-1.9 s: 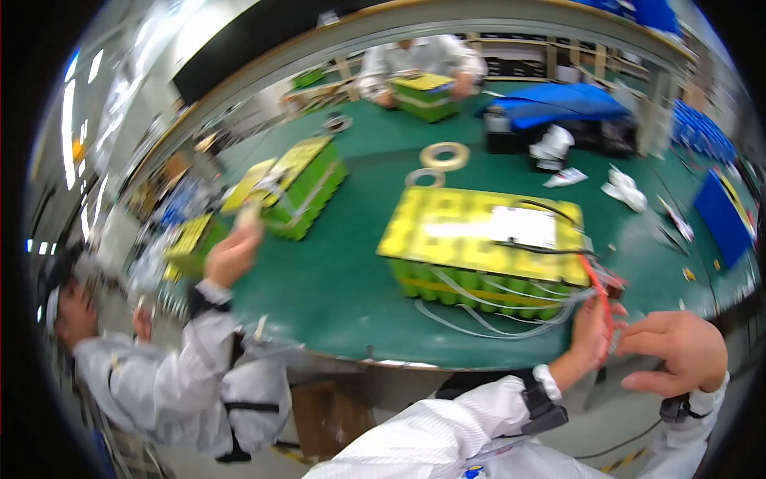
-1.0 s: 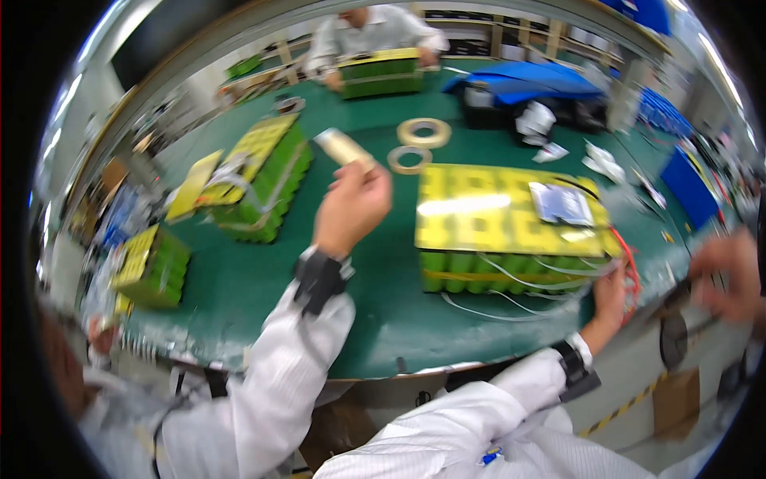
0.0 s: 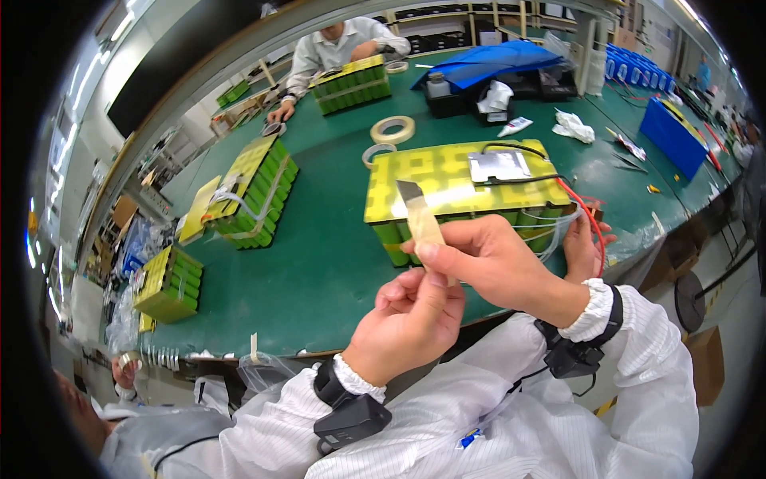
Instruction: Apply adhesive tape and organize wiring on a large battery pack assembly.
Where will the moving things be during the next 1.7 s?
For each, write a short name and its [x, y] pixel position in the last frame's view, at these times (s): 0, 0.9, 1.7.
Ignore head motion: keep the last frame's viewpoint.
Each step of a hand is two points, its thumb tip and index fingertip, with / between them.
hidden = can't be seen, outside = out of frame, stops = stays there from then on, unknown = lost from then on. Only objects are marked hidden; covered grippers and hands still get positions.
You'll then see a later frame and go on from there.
blade with beige tape-wrapped handle: [421, 222] [570, 148] [582, 205]
amber polyimide tape roll: [591, 212] [580, 211] [574, 208]
left hand: [420, 269]/[412, 270] [565, 211]/[576, 203] [569, 211]/[583, 201]
right hand: [426, 251]/[411, 256] [587, 166]/[576, 162] [486, 197]/[471, 185]

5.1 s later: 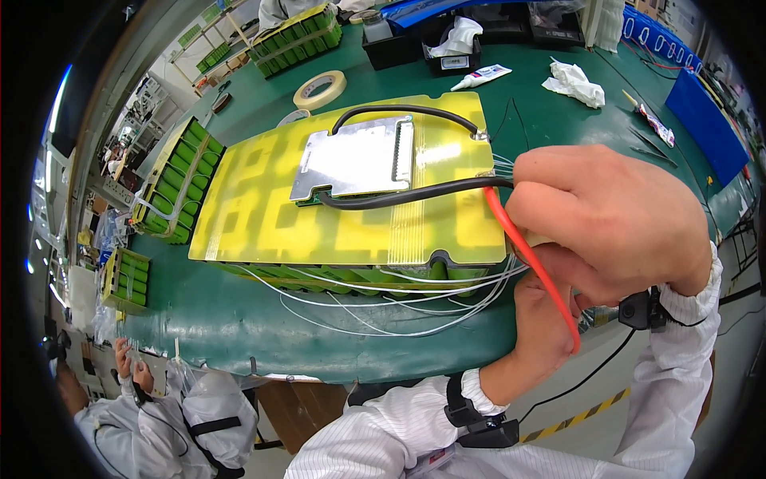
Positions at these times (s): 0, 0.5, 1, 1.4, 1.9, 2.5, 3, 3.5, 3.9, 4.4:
blade with beige tape-wrapped handle: [563, 205] [572, 186] [546, 180] [541, 182] [534, 179] [604, 152] [560, 173] [547, 170] [537, 167] [664, 139]
left hand: [574, 271]/[581, 248] [560, 242]/[591, 233] [562, 242]/[589, 229] [568, 244]/[589, 228] [565, 245]/[590, 231] [558, 238]/[586, 222] [565, 236]/[587, 221] [573, 238]/[596, 222] [572, 237]/[594, 227] [563, 234]/[588, 221]
right hand: [549, 252]/[546, 228] [602, 212]/[600, 190] [554, 222]/[543, 184] [549, 228]/[540, 189] [542, 215]/[539, 190] [622, 182]/[621, 144] [580, 173]/[555, 152] [544, 202]/[533, 170] [527, 198]/[518, 165] [701, 137]/[661, 99]

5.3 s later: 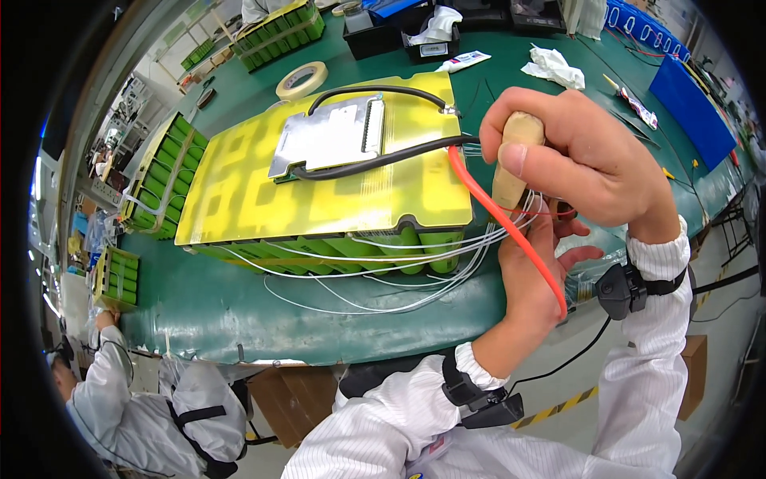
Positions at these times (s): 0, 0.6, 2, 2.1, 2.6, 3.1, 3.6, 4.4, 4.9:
blade with beige tape-wrapped handle: [515, 162] [502, 161] hidden hidden hidden hidden [630, 207] [630, 207] [605, 181]
amber polyimide tape roll: [553, 204] [544, 200] [545, 185] [544, 188] [546, 188] [542, 195] [540, 179] [541, 156] [551, 152]
left hand: [544, 204]/[563, 198] [536, 199]/[549, 193] [512, 167]/[528, 171] [512, 174]/[526, 173] [520, 184]/[539, 176] [553, 275]/[554, 251] [477, 248]/[543, 247] [519, 180]/[511, 143] [527, 193]/[517, 154]
right hand: [515, 154]/[505, 155] [495, 150]/[488, 153] [539, 147]/[526, 132] [511, 161]/[495, 147] [566, 217]/[557, 184] [579, 217]/[570, 187] [569, 201]/[556, 177] [563, 179]/[544, 148] [602, 200]/[606, 184]

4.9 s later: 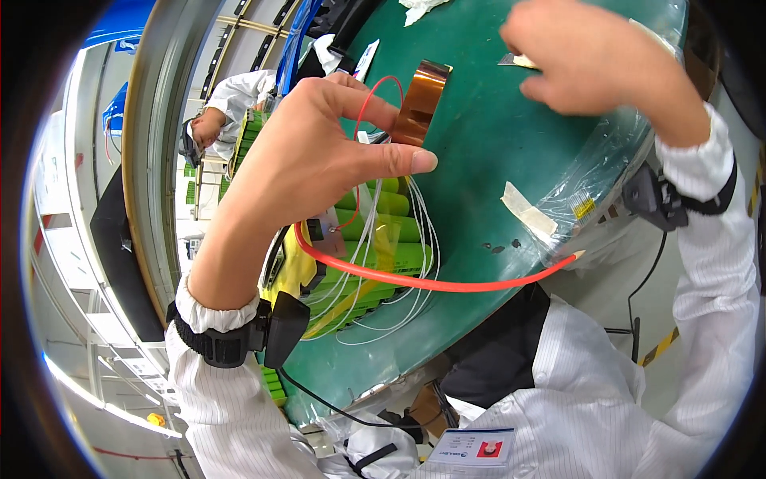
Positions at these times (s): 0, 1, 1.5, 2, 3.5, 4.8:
blade with beige tape-wrapped handle: [524, 60] [553, 104] [432, 223] [433, 227] [451, 221] [519, 69]
amber polyimide tape roll: [421, 104] [423, 92] [423, 87] [422, 88] [418, 76] [370, 58]
left hand: [425, 166]/[400, 136] [436, 154]/[398, 129] [428, 149]/[395, 129] [430, 146]/[400, 130] [427, 130]/[382, 126] [377, 69]/[367, 76]
right hand: [548, 78]/[540, 56] [564, 115]/[570, 93] [471, 229]/[485, 221] [473, 236]/[473, 224] [488, 231]/[495, 231] [408, 264]/[434, 205]

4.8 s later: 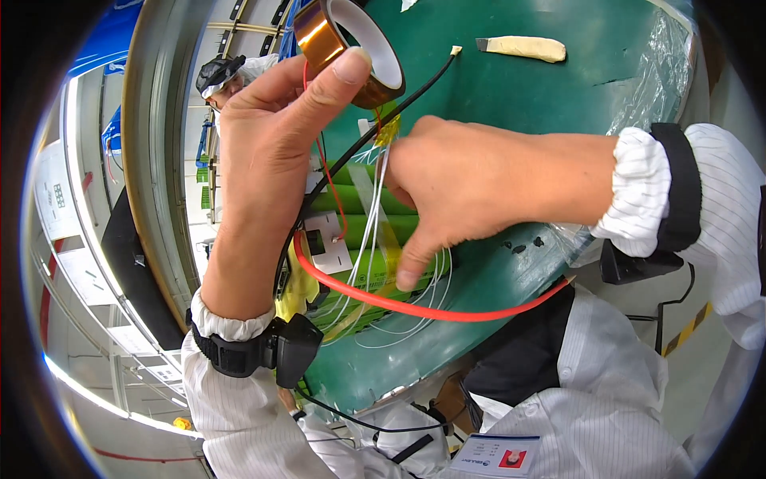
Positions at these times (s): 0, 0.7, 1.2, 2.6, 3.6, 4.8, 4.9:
amber polyimide tape roll: [351, 50] [345, 45] [346, 54] [411, 90] [670, 268] [500, 373] [498, 373]
left hand: [358, 61]/[353, 70] [355, 58]/[346, 64] [365, 55]/[353, 66] [393, 94]/[386, 98] [327, 399]/[329, 394] [329, 326]/[303, 293] [327, 328]/[301, 300]
right hand: [418, 269]/[442, 203] [386, 222]/[432, 165] [494, 291]/[456, 233] [504, 72]/outside [695, 247]/[680, 202] [486, 384]/[486, 334] [484, 383]/[482, 333]

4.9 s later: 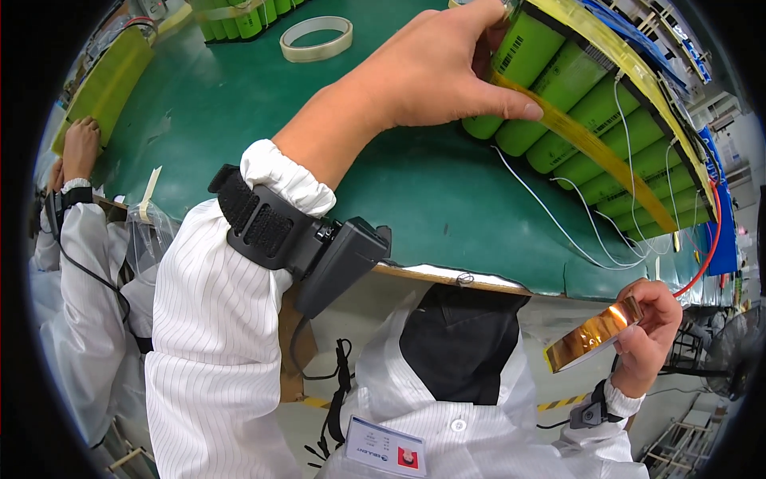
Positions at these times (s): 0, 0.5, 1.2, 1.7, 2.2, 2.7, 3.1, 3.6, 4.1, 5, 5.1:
amber polyimide tape roll: [595, 335] [581, 313] [565, 317] [560, 315] [558, 312] [559, 311] [559, 311] [554, 308] [660, 323] [696, 291] [699, 276]
left hand: [540, 109]/[516, 43] [528, 112]/[516, 51] [522, 121]/[491, 52] [512, 120]/[476, 51] [503, 116]/[476, 48] [490, 115]/[478, 50] [479, 87]/[474, 44] [436, 71]/[441, 42] [402, 55]/[411, 35] [389, 60]/[389, 28] [403, 74]/[388, 45]
right hand: [620, 334]/[629, 298] [609, 309]/[616, 271] [593, 315]/[603, 273] [584, 314]/[598, 276] [584, 314]/[597, 277] [586, 312]/[597, 277] [587, 310]/[597, 275] [576, 306]/[589, 279] [675, 335]/[680, 308] [699, 299]/[694, 289] [701, 286]/[695, 276]

